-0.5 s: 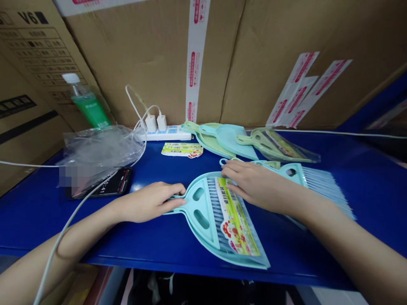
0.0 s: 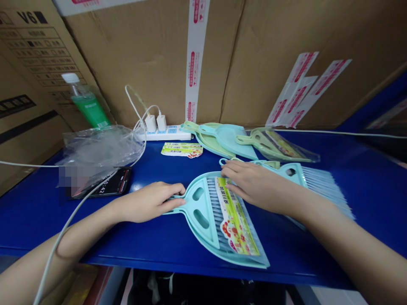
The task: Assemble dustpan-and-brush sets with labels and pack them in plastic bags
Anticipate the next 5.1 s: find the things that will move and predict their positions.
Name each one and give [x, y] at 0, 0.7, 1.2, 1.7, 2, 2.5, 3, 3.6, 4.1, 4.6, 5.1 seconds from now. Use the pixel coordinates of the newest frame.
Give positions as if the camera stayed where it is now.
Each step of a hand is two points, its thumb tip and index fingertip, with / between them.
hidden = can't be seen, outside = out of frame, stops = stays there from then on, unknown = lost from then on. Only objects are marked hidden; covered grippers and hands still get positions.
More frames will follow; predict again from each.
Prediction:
left hand: [187, 201]/[183, 206] [188, 201]/[183, 207] [187, 201]/[183, 205] [187, 200]/[183, 206] [187, 201]/[183, 206] [187, 201]/[182, 206] [187, 201]/[182, 206] [187, 201]/[183, 207] [186, 200]/[180, 207] [144, 161]/[145, 160] [131, 159]/[141, 144]
right hand: [226, 183]/[223, 184] [226, 183]/[223, 183] [226, 182]/[223, 183] [226, 183]/[223, 183] [225, 181]/[224, 184] [217, 203]/[207, 173] [218, 199]/[208, 173] [232, 174]/[217, 177] [237, 169]/[219, 172] [232, 170]/[220, 171] [242, 171]/[220, 172]

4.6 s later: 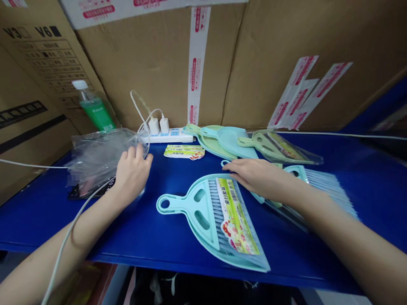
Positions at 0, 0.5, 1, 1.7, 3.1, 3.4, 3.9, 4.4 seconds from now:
light blue dustpan-and-brush set: [216, 218] [216, 218] [216, 218] [216, 218] [221, 211] [232, 207] [234, 193] [224, 200]
yellow-green printed label card: [235, 218] [235, 218] [235, 218] [235, 218] [243, 211] [255, 205] [259, 196] [249, 202]
clear plastic bag: [106, 156] [104, 157] [104, 159] [104, 166] [114, 173] [127, 174] [156, 189] [159, 185]
left hand: [148, 162]/[149, 161] [136, 161]/[145, 146] [138, 162]/[144, 160] [136, 163]/[142, 166] [157, 194]/[162, 199] [159, 199]/[163, 203] [185, 223]/[178, 223] [189, 207]/[187, 211]
right hand: [233, 171]/[222, 172] [243, 173]/[222, 173] [248, 173]/[224, 174] [237, 174]/[227, 176] [223, 168]/[226, 178] [230, 162]/[234, 170] [239, 152]/[242, 160] [232, 161]/[235, 168]

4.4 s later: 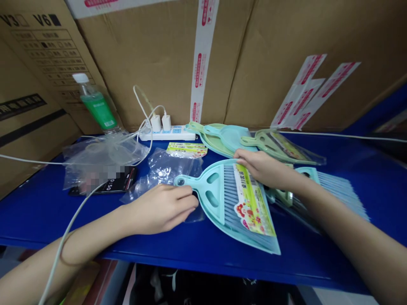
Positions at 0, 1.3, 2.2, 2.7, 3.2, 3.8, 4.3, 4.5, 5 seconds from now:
light blue dustpan-and-brush set: [228, 199] [214, 205] [208, 204] [196, 204] [203, 202] [203, 196] [205, 192] [205, 185] [199, 182]
yellow-green printed label card: [253, 201] [239, 206] [227, 208] [213, 212] [221, 207] [222, 201] [226, 191] [225, 183] [221, 178]
clear plastic bag: [164, 182] [185, 201] [185, 202] [176, 199] [180, 199] [181, 195] [184, 194] [187, 190] [196, 191]
left hand: [193, 205]/[191, 209] [164, 173]/[164, 180] [166, 173]/[164, 182] [161, 169]/[160, 176] [165, 173]/[161, 180] [163, 171]/[160, 178] [166, 171]/[159, 182] [166, 171]/[158, 183] [157, 170]/[154, 179]
right hand: [236, 160]/[239, 167] [229, 164]/[231, 170] [222, 167]/[217, 174] [222, 162]/[212, 176] [222, 158]/[211, 173] [222, 180]/[208, 169] [220, 165]/[214, 163] [224, 158]/[213, 160] [224, 172]/[219, 156]

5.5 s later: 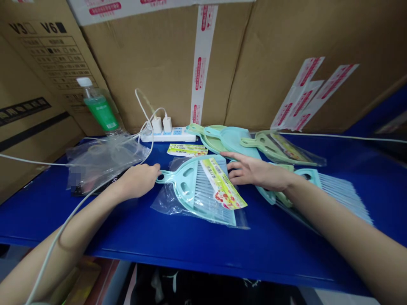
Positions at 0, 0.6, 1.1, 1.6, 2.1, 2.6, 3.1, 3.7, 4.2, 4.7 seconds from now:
yellow-green printed label card: [223, 184] [224, 181] [228, 181] [219, 185] [217, 186] [215, 186] [214, 191] stops
clear plastic bag: [198, 196] [198, 196] [198, 196] [198, 196] [198, 196] [198, 196] [198, 196] [209, 200] stops
right hand: [227, 182]/[216, 154] [228, 177]/[224, 173] [230, 184]/[231, 173] [220, 189]/[227, 176] [218, 185]/[227, 179] [217, 187]/[223, 178] [229, 173]/[225, 163] [235, 174]/[224, 167] [234, 171]/[227, 165] [231, 170]/[226, 163]

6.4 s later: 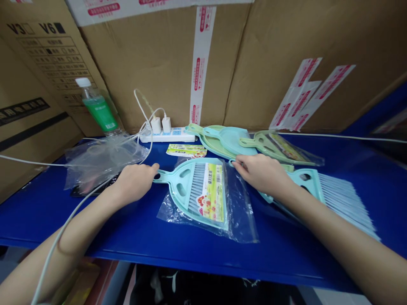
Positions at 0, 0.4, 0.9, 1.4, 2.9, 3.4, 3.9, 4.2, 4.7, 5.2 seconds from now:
light blue dustpan-and-brush set: [195, 191] [194, 191] [195, 193] [195, 192] [202, 202] [203, 185] stops
yellow-green printed label card: [212, 193] [212, 193] [212, 193] [212, 193] [205, 216] [203, 198] [208, 197] stops
clear plastic bag: [207, 202] [207, 204] [206, 204] [208, 204] [210, 223] [205, 202] [207, 201] [207, 201] [207, 193] [207, 195]
left hand: [149, 173]/[151, 176] [149, 173]/[151, 175] [161, 169]/[161, 170] [195, 224]/[192, 210] [168, 201]/[166, 217] [171, 174]/[171, 186] [183, 244]/[195, 225] [171, 228]/[182, 231] [180, 197]/[179, 205] [184, 210]/[175, 214]
right hand: [235, 162]/[238, 172] [237, 163]/[241, 175] [229, 164]/[224, 162] [228, 168]/[222, 169] [236, 200]/[234, 190] [237, 194]/[240, 191] [234, 206]/[240, 208] [233, 217]/[232, 213] [238, 209]/[240, 217] [232, 214]/[238, 216]

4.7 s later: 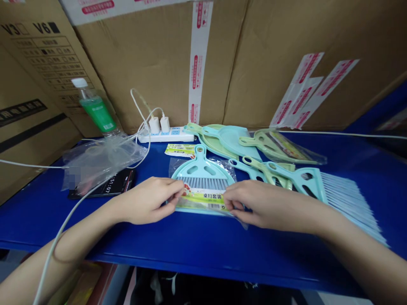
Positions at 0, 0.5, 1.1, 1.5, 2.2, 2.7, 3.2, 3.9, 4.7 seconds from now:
left hand: [178, 199]/[176, 207] [181, 212]/[173, 216] [182, 200]/[179, 207] [182, 196]/[179, 203] [170, 193]/[173, 197] [171, 194]/[197, 198] [176, 192]/[201, 197] [177, 191]/[202, 196] [169, 189]/[185, 196]
right hand: [237, 210]/[239, 218] [231, 215]/[238, 218] [233, 211]/[238, 221] [217, 210]/[234, 215] [234, 196]/[228, 198] [236, 194]/[231, 194] [230, 194]/[237, 202] [216, 198]/[207, 202] [232, 198]/[227, 209]

